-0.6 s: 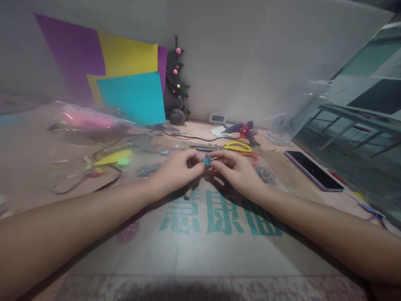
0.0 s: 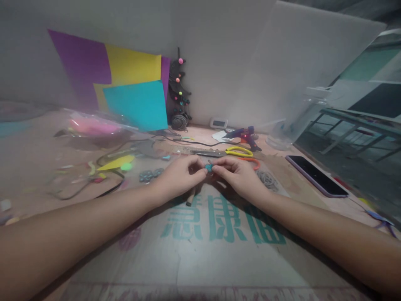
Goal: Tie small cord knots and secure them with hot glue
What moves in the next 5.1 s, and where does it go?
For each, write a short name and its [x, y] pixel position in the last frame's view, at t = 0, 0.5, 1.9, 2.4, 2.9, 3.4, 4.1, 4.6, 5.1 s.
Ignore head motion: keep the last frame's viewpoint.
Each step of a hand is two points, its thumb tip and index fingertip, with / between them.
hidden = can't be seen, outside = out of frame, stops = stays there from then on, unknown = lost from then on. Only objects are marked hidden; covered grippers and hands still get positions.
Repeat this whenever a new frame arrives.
small teal button: [209, 168] [208, 166] [211, 171] [213, 168] [213, 166] [213, 168] [212, 168] [216, 166] [294, 101]
long gray cord: [267, 181] [266, 181] [265, 180] [220, 180] [219, 181] [218, 183] [217, 184] [217, 183] [217, 189]
right hand: [212, 169]/[210, 169] [209, 170]/[208, 170] [213, 170]/[216, 175] [216, 167]/[220, 173] [216, 168]/[219, 173] [216, 168]/[218, 173] [216, 169]/[218, 176] [217, 165]/[219, 169] [302, 100]/[300, 109]

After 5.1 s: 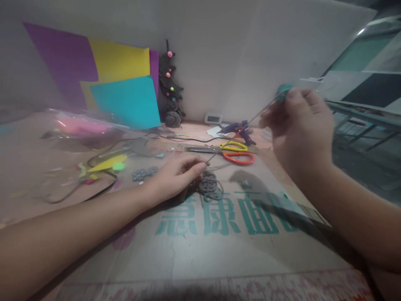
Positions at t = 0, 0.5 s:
small teal button: [284, 91] [328, 72]
long gray cord: [210, 184] [220, 169]
left hand: [206, 165]/[208, 168] [208, 175]/[209, 154]
right hand: [291, 90]/[290, 99] [328, 75]/[325, 90]

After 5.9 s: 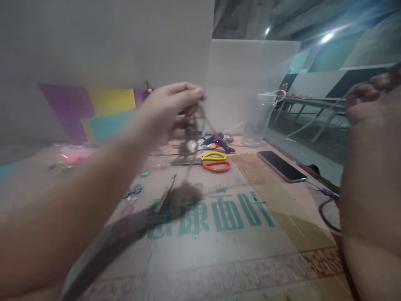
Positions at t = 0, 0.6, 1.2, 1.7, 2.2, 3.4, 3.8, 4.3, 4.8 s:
small teal button: hidden [194, 151] [186, 167] [188, 171] [186, 171] [185, 171] [187, 173] stops
long gray cord: [195, 130] [237, 184] [196, 170] [245, 183] stops
left hand: [193, 89]/[199, 98] [183, 145]/[192, 153] [186, 167]/[182, 177] [185, 174]/[184, 180] [186, 175]/[183, 182] [182, 169]/[182, 177] [184, 171]/[183, 179] [187, 175]/[186, 182] [184, 174]/[183, 181]
right hand: [392, 72]/[391, 80] [197, 147]/[200, 152] [190, 156]/[190, 167] [191, 171]/[193, 176] [188, 171]/[190, 175] [187, 180]/[190, 184] [189, 175]/[191, 175] [190, 175]/[192, 181] [190, 176]/[193, 178]

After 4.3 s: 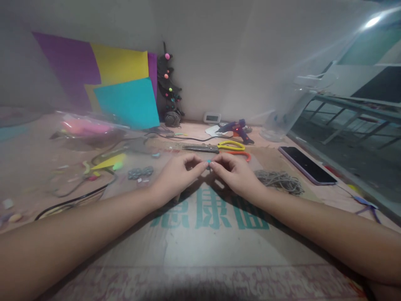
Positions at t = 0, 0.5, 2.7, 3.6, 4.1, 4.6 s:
small teal button: [209, 163] [207, 161] [205, 154] [202, 153] hidden hidden
long gray cord: [279, 181] [280, 182] [262, 179] [218, 170] stops
scissors with yellow and orange handles: [219, 150] [219, 150] [220, 150] [236, 158] stops
left hand: [208, 163]/[205, 170] [204, 161]/[201, 169] [204, 156]/[201, 160] [202, 158]/[200, 158] [205, 161]/[204, 162] [206, 164]/[206, 159]
right hand: [211, 163]/[212, 170] [211, 164]/[212, 167] [232, 154]/[221, 147] [230, 168]/[233, 151] stops

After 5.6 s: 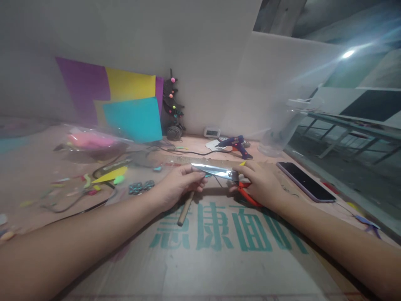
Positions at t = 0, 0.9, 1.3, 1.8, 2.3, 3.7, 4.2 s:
small teal button: [207, 175] [207, 171] [208, 171] [205, 170] stops
long gray cord: [220, 184] [227, 185] [286, 198] [274, 192] [222, 180] [285, 199] [285, 199]
scissors with yellow and orange handles: [234, 176] [235, 167] stops
dark blue hot glue gun: [232, 142] [232, 142] [232, 142] [234, 144] [247, 152] [238, 180] [239, 180]
right hand: [231, 184]/[234, 173] [238, 171]/[236, 154] [246, 158]/[248, 157] [233, 152]/[236, 151] [239, 159]/[236, 158] [231, 184]/[238, 188] [232, 185]/[238, 187]

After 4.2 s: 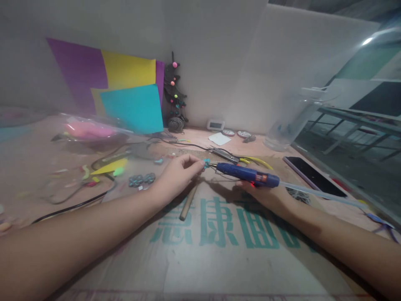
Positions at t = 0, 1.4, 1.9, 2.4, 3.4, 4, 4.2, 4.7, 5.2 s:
small teal button: [207, 163] [207, 162] [208, 162] [207, 162] [209, 164] [208, 164] [208, 164] [212, 171] [208, 168]
long gray cord: [298, 196] [299, 196] [299, 197] [299, 196] [288, 188] [290, 192] [219, 175] [291, 192] [295, 196]
dark blue hot glue gun: [246, 175] [245, 174] [245, 176] [246, 174] [242, 135] [237, 134] stops
right hand: [237, 180]/[244, 181] [237, 180]/[242, 181] [236, 181]/[243, 183] [237, 179]/[242, 177] [240, 140]/[241, 144] [246, 139]/[247, 141] [225, 177]/[221, 167] [215, 205]/[210, 201] [258, 182]/[262, 182]

